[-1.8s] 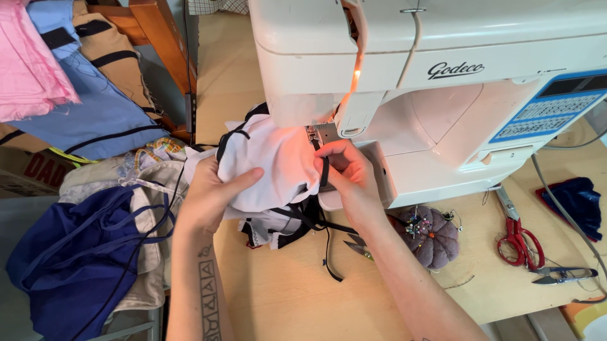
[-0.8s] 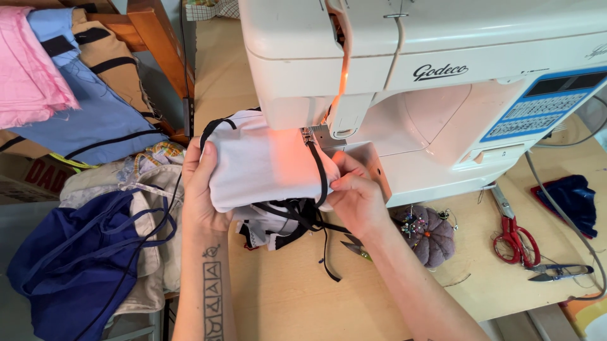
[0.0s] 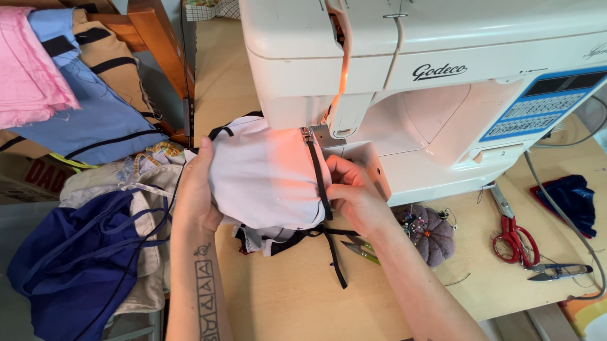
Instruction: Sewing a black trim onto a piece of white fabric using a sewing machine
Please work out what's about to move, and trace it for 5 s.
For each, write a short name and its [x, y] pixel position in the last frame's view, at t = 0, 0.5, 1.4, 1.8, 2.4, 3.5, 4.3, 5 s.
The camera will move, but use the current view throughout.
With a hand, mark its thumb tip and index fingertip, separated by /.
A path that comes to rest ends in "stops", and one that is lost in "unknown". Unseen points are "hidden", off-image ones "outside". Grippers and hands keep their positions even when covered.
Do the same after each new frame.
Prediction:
left hand: [214, 138]/[231, 150] [255, 179]/[253, 159] [281, 168]/[270, 151] [279, 164]/[269, 148] [276, 168]/[267, 156] [265, 155]/[256, 155] [256, 147]/[250, 148] [251, 154]/[234, 138]
right hand: [325, 198]/[325, 188] [314, 202]/[322, 196] [307, 186]/[305, 166] [311, 182]/[308, 169] [318, 188]/[316, 182] [321, 190]/[319, 185] [315, 187]/[315, 182] [319, 174]/[317, 167]

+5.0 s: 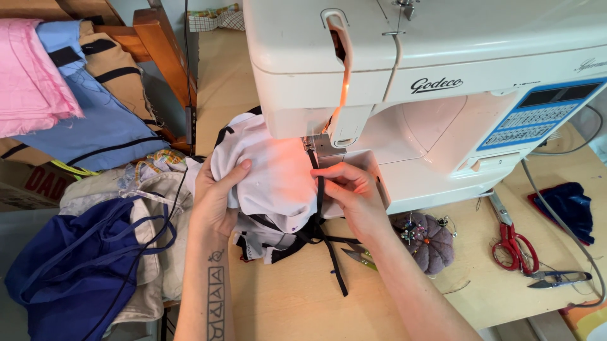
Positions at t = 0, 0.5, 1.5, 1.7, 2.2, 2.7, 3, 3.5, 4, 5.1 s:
white fabric piece: [268, 174] [267, 172] [272, 175] [272, 178] [272, 173] [265, 188] [268, 188] [268, 189] [271, 189] [265, 185]
black trim strip: [319, 180] [315, 178] [318, 185] [321, 187] [331, 189] [328, 191] [318, 186] [318, 184] [316, 192] [322, 193]
left hand: [253, 162]/[236, 146] [253, 163]/[235, 146] [272, 202]/[268, 170] [274, 207]/[267, 164] [277, 205]/[255, 156] [233, 173]/[229, 155] [246, 173]/[254, 169] [274, 204]/[272, 175] [279, 213]/[283, 184] [236, 162]/[216, 145]
right hand: [320, 181]/[318, 174] [312, 173]/[310, 164] [319, 185]/[314, 177] [315, 191]/[315, 172] [324, 192]/[322, 170] [324, 195]/[323, 176] [325, 180]/[327, 174] [314, 184]/[319, 195] [310, 194]/[322, 208] [316, 203]/[329, 212]

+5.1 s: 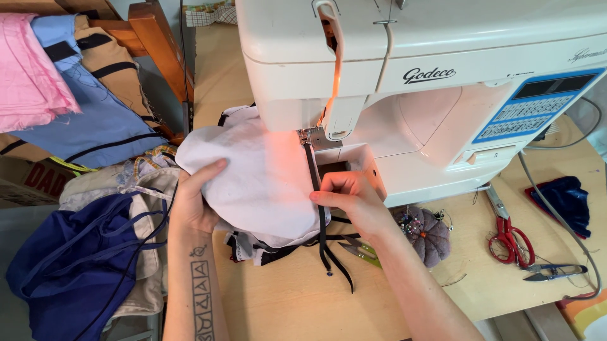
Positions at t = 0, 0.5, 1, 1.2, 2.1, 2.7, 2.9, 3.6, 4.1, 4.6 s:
white fabric piece: [261, 180] [261, 179] [265, 183] [264, 182] [260, 180] [259, 179] [258, 178] [258, 172] stops
black trim strip: [317, 188] [318, 188] [318, 187] [319, 186] [318, 183] [313, 180] [315, 178] [311, 173] stops
left hand: [231, 158]/[211, 140] [228, 147]/[217, 148] [261, 205]/[241, 151] [253, 202]/[237, 153] [243, 176]/[238, 151] [246, 178]/[239, 153] [243, 169]/[235, 151] [243, 164]/[239, 148] [238, 148]/[230, 144] [271, 208]/[266, 171]
right hand: [311, 198]/[324, 207] [314, 199]/[327, 206] [314, 196]/[329, 204] [313, 197]/[329, 205] [311, 188]/[325, 198] [307, 185]/[320, 195] [307, 181]/[321, 193] [306, 169]/[315, 180] [306, 163]/[315, 173] [301, 177]/[315, 165]

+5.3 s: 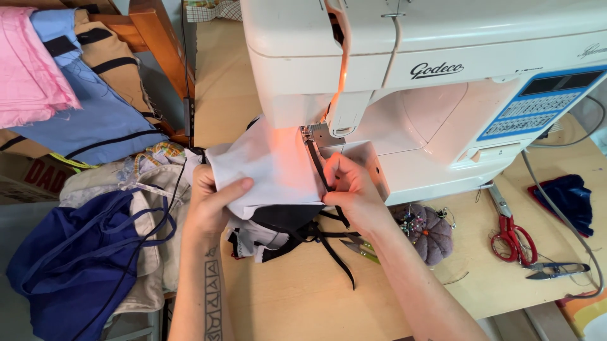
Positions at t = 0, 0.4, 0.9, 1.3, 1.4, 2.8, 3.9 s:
white fabric piece: [267, 170] [267, 174] [265, 168] [265, 167] [266, 167] [255, 162] [255, 165]
left hand: [251, 184]/[248, 185] [240, 154]/[241, 159] [237, 157]/[226, 166] [208, 146]/[220, 171] [214, 147]/[224, 169] [310, 178]/[308, 181] [310, 191]/[309, 187]
right hand: [329, 203]/[335, 185] [329, 208]/[322, 201] [326, 211]/[315, 215] [321, 166]/[328, 162] [312, 170]/[321, 169] [313, 175]/[326, 188] [308, 180]/[320, 187]

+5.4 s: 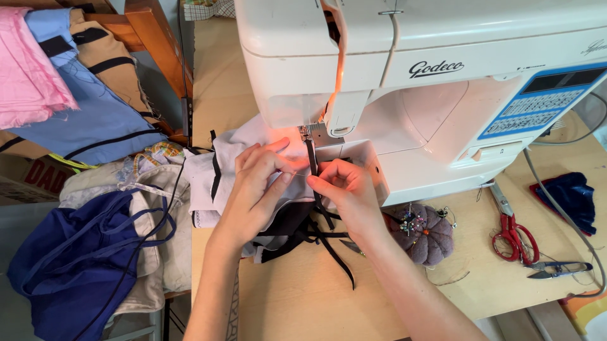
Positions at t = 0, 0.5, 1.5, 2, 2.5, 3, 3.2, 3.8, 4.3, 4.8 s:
white fabric piece: [254, 163] [254, 163] [254, 162] [254, 160] [253, 156] [253, 152] [253, 151] [248, 147] [246, 156] [249, 159]
sewing pin: hidden hidden hidden hidden hidden hidden hidden hidden [312, 176] [349, 183]
left hand: [289, 175]/[291, 177] [292, 176]/[293, 180] [281, 167]/[283, 174] [281, 169]/[282, 175] [274, 164]/[279, 169] [276, 166]/[278, 169] [269, 163]/[275, 168] [280, 168]/[285, 175] [305, 175]/[312, 180] [314, 185]/[307, 171]
right hand: [302, 180]/[315, 189] [302, 178]/[314, 188] [305, 178]/[319, 188] [308, 176]/[320, 187] [307, 170]/[319, 180] [306, 163]/[315, 172] [304, 159]/[313, 169] [311, 164]/[319, 157] [320, 176]/[317, 168] [361, 191]/[351, 190]

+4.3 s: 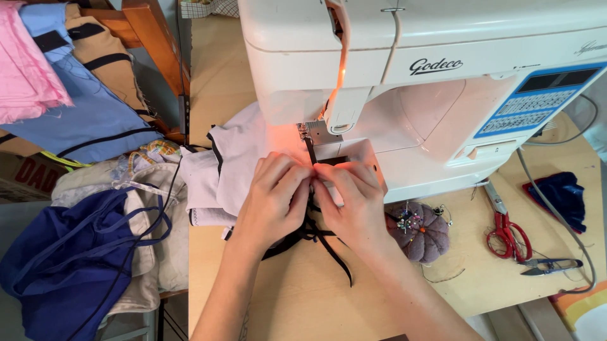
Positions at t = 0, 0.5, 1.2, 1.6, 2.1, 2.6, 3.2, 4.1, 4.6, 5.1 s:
white fabric piece: [247, 153] [249, 157] [258, 162] [257, 162] [258, 161] [258, 165] [259, 171] [261, 182] [256, 179] [239, 176]
black trim strip: [312, 158] [313, 160] [314, 159] [315, 158] [316, 157] [312, 159] [310, 168] [315, 169] [313, 174] [309, 175]
sewing pin: [312, 174] [349, 182] [394, 210] [398, 211] hidden hidden hidden hidden hidden hidden
left hand: [306, 173]/[313, 178] [313, 183]/[307, 169] [305, 192]/[309, 195] [310, 192]/[313, 192] [310, 193]/[313, 199] [293, 209]/[302, 208] [316, 229]/[320, 219] [200, 175]/[194, 181] [195, 169]/[187, 173] [300, 190]/[295, 155]
right hand: [320, 175]/[317, 166] [360, 189]/[351, 188] [404, 213]/[397, 219] [404, 215]/[400, 219] [345, 176]/[342, 172] [314, 164]/[320, 177] [309, 176]/[314, 187] [315, 172]/[326, 188] [311, 179]/[318, 193] [305, 184]/[313, 198]

